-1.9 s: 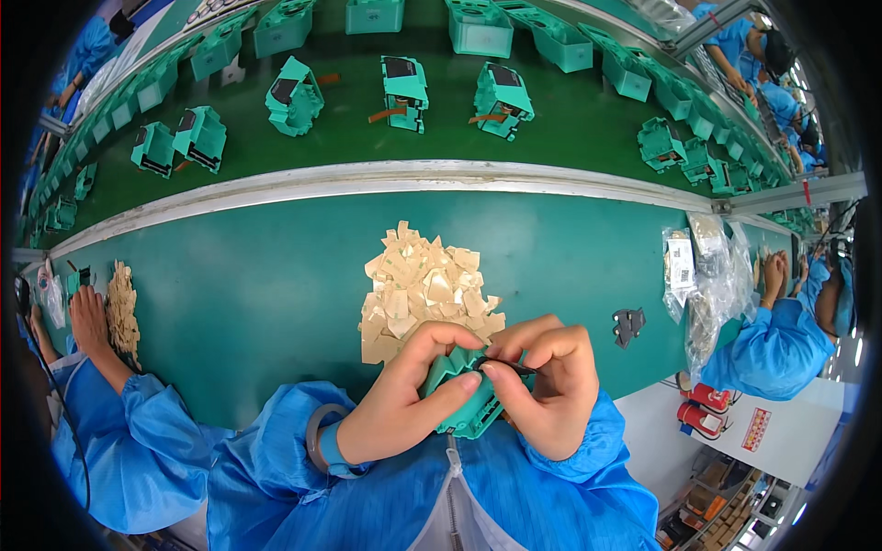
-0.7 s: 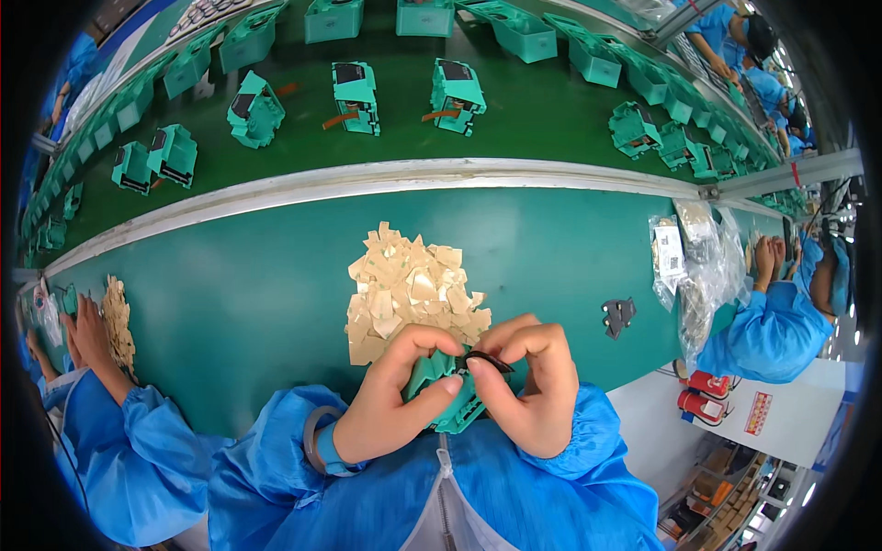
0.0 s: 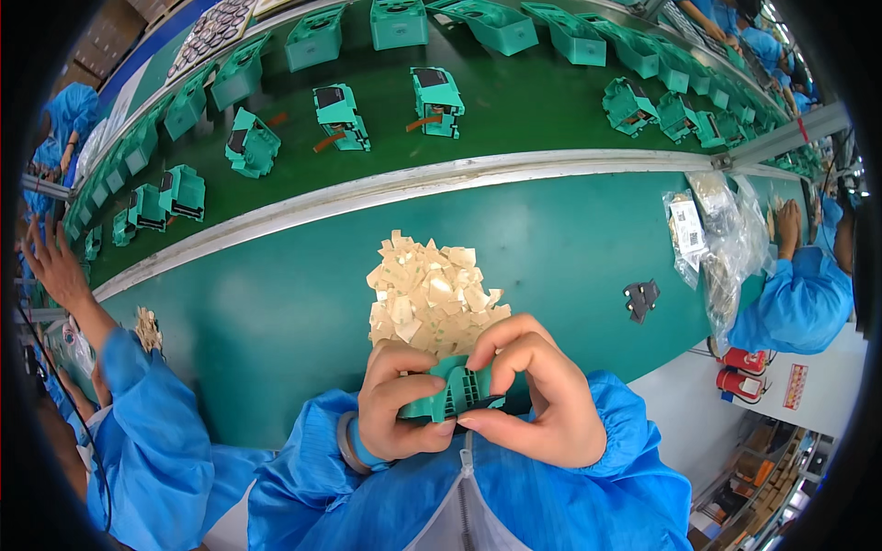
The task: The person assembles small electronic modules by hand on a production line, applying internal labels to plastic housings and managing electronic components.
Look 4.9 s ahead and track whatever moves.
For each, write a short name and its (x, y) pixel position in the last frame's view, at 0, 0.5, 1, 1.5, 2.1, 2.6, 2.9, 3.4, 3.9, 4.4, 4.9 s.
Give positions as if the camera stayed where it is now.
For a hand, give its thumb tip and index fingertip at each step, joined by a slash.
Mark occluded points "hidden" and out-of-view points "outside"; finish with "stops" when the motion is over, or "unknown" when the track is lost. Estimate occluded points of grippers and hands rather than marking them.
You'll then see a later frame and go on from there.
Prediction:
green plastic housing: (449, 391) (465, 390) (475, 384) (489, 376) (534, 169) (514, 89) (501, 109) stops
black adhesive label: (485, 402) (492, 391) (502, 380) (510, 365) (526, 151) (525, 80) (508, 103) stops
black adhesive label: hidden hidden hidden hidden hidden (644, 291) (640, 295) (575, 296) (479, 305) (465, 318) (503, 329)
black label with beige backing: hidden hidden hidden hidden hidden hidden hidden (598, 302) (643, 268) (667, 255) (667, 255)
black label with beige backing: hidden hidden hidden hidden hidden hidden hidden (572, 285) (561, 278) (587, 279) (647, 259)
left hand: (464, 419)/(438, 381) (465, 426)/(440, 382) (473, 421)/(447, 380) (477, 424)/(439, 384) (518, 172)/(515, 146) (501, 111)/(487, 77) (488, 176)/(467, 118) (550, 320)/(556, 269) (452, 297)/(454, 274) (468, 326)/(476, 313) (476, 345)/(499, 341)
right hand: (464, 420)/(501, 396) (465, 410)/(500, 391) (476, 399)/(504, 381) (478, 393)/(498, 359) (700, 310)/(701, 309) (646, 303)/(660, 292) (647, 299)/(653, 288) (594, 289)/(591, 275) (645, 276)/(653, 259) (581, 306)/(577, 287) (523, 339)/(515, 323)

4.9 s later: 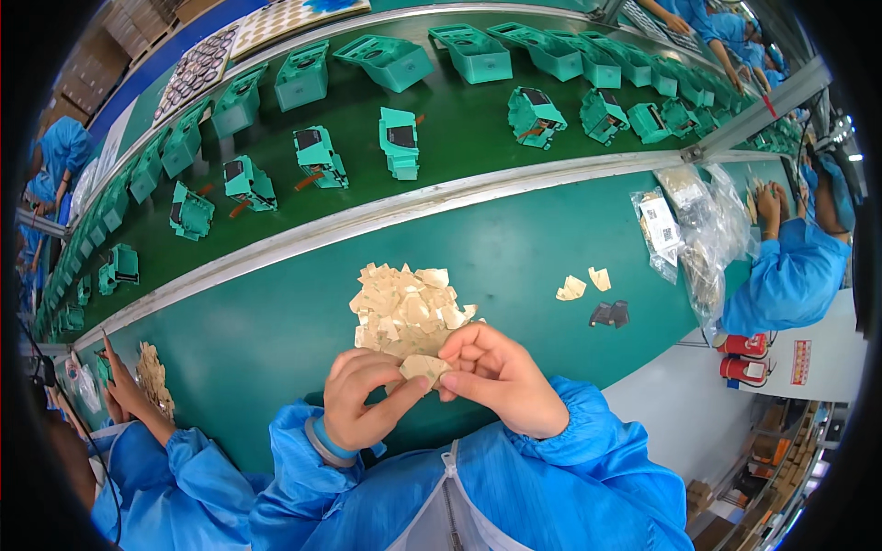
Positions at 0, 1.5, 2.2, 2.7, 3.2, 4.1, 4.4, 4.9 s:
black adhesive label: (425, 369) (443, 367) (465, 338) (468, 348) (474, 344) (464, 325) (487, 323) (491, 341)
left hand: (410, 385)/(424, 381) (437, 372)/(439, 362) (446, 351)/(441, 327) (466, 360)/(457, 345) (469, 357)/(462, 350) (456, 335)/(456, 323) (471, 356)/(476, 324) (474, 349)/(479, 336)
right hand: (449, 377)/(439, 362) (461, 367)/(458, 353) (488, 326)/(493, 318) (481, 347)/(486, 333) (488, 333)/(495, 321) (488, 330)/(486, 321) (501, 331)/(498, 327) (503, 342)/(509, 328)

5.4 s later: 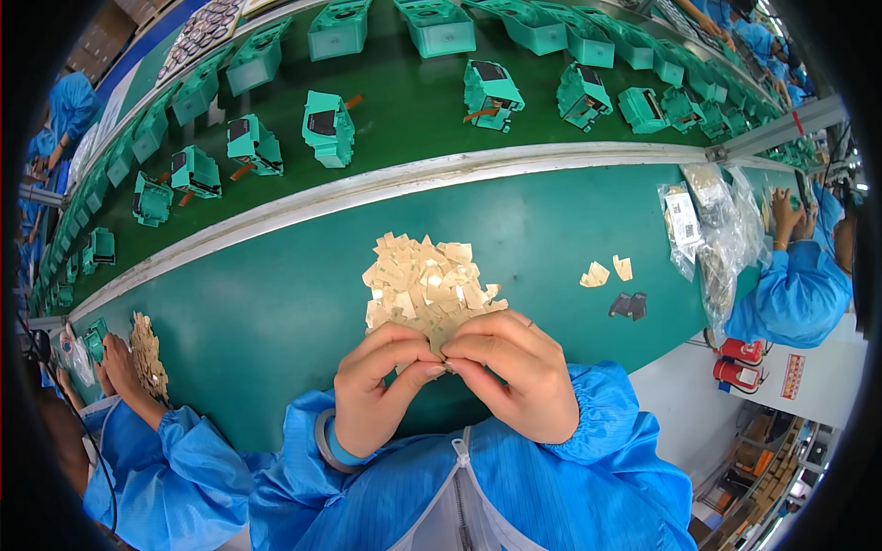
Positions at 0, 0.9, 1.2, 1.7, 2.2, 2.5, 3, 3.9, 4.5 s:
green plastic housing: (642, 110) (642, 110) (642, 110) (642, 110) (642, 110) (642, 110) (642, 110) (595, 378) (553, 361)
black adhesive label: (445, 362) (466, 363) (468, 361) (478, 360) (460, 336) (457, 324) (476, 343) (579, 247) (572, 331)
right hand: (459, 369)/(455, 351) (478, 369)/(476, 353) (483, 367)/(481, 351) (490, 367)/(488, 351) (510, 308)/(512, 302) (497, 339)/(500, 301) (506, 348)/(510, 333) (625, 379)/(594, 251) (561, 344)/(592, 322)

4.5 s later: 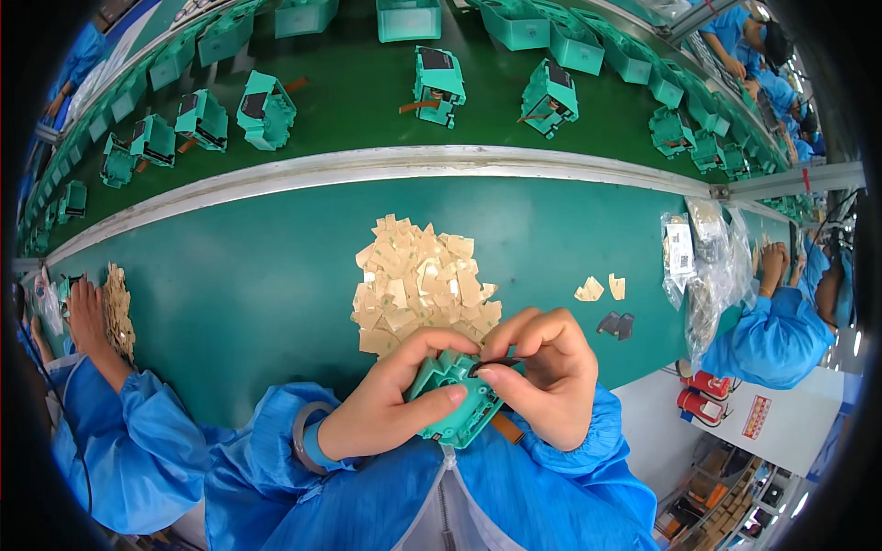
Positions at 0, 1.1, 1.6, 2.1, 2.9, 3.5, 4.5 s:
green plastic housing: (455, 399) (466, 383) (470, 376) (470, 349) (495, 359) (507, 360) (515, 367)
black adhesive label: (495, 364) (499, 353) (503, 352) (493, 390) (528, 363) (540, 366) (554, 369)
left hand: (461, 394)/(475, 354) (480, 371)/(480, 337) (479, 367)/(471, 329) (464, 384)/(437, 343) (473, 413)/(459, 364) (468, 420)/(456, 387) (447, 423)/(470, 411)
right hand: (481, 375)/(520, 359) (483, 361)/(514, 367) (490, 362)/(519, 355) (475, 412)/(478, 407) (487, 393)/(517, 375) (499, 398)/(525, 379) (509, 399)/(528, 381)

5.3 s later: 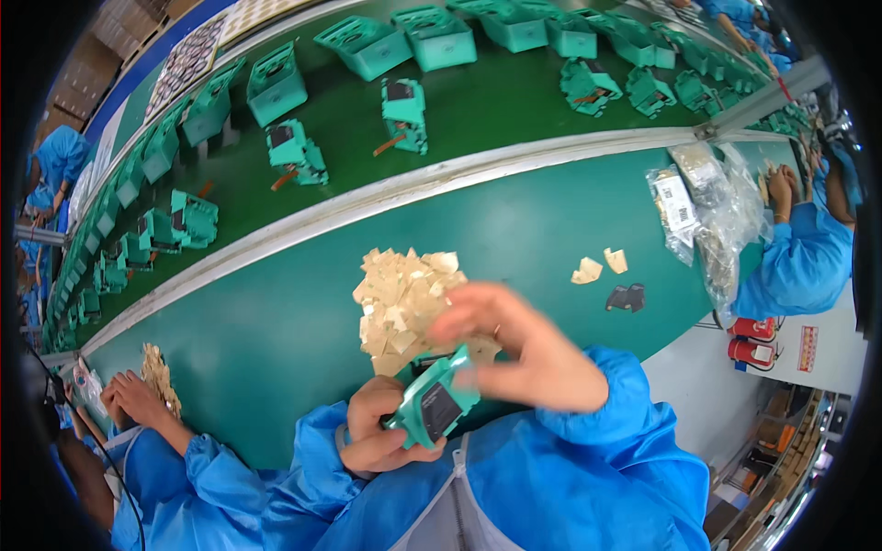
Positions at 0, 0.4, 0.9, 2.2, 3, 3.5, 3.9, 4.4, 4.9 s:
green plastic housing: (436, 398) (522, 132) (487, 110) (450, 117) stops
black adhesive label: (438, 410) (530, 118) (497, 106) (458, 110) stops
black label with beige backing: (616, 260) (616, 260) (612, 258) (490, 375) (498, 361) (460, 320) (469, 314) (512, 334) (508, 335)
left hand: (452, 436)/(396, 439) (501, 156)/(501, 130) (489, 182)/(488, 117) (483, 388)/(479, 375) (490, 372)/(491, 361) (443, 335)/(418, 313) (461, 333)/(443, 315) (497, 345)/(500, 325) (494, 340)/(497, 330)
right hand: (473, 369)/(465, 286) (698, 285)/(695, 275) (617, 280)/(621, 259) (519, 390)/(503, 368) (510, 372)/(507, 353) (517, 310)/(507, 305) (480, 335)/(482, 320) (527, 325)/(518, 315) (518, 339)/(521, 323)

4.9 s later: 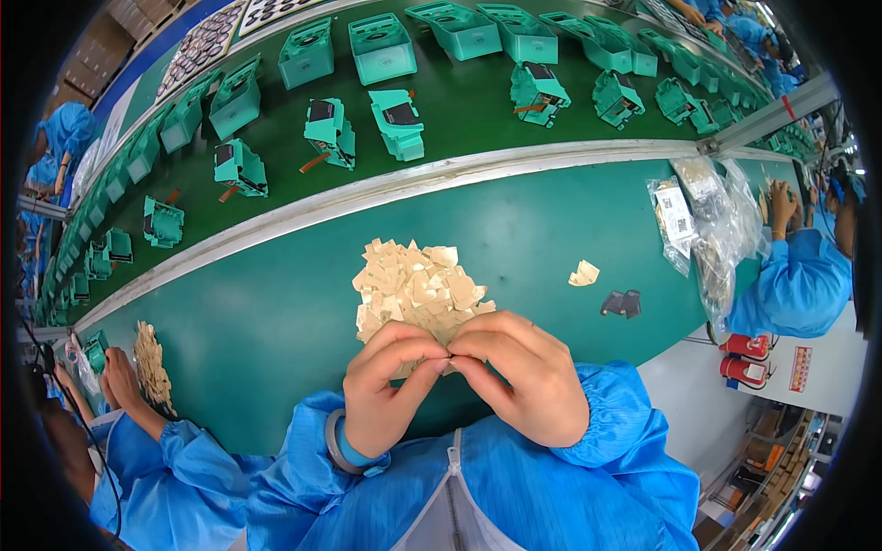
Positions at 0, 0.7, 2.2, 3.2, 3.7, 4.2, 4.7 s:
green plastic housing: (699, 114) (699, 114) (699, 114) (716, 87) (518, 426) (464, 368) (450, 360)
black label with beige backing: (451, 361) (463, 358) hidden hidden (518, 284) (556, 342) (498, 319)
left hand: (440, 363)/(441, 354) (454, 362)/(455, 352) (394, 378)/(394, 369) (228, 269)/(207, 245) (519, 430)/(543, 369) (467, 377)/(468, 327) (460, 350)/(471, 307)
right hand: (461, 366)/(463, 349) (474, 357)/(474, 343) (678, 154)/(713, 120) (702, 106)/(721, 83) (534, 424)/(542, 283) (559, 345)/(580, 310) (483, 327)/(520, 307)

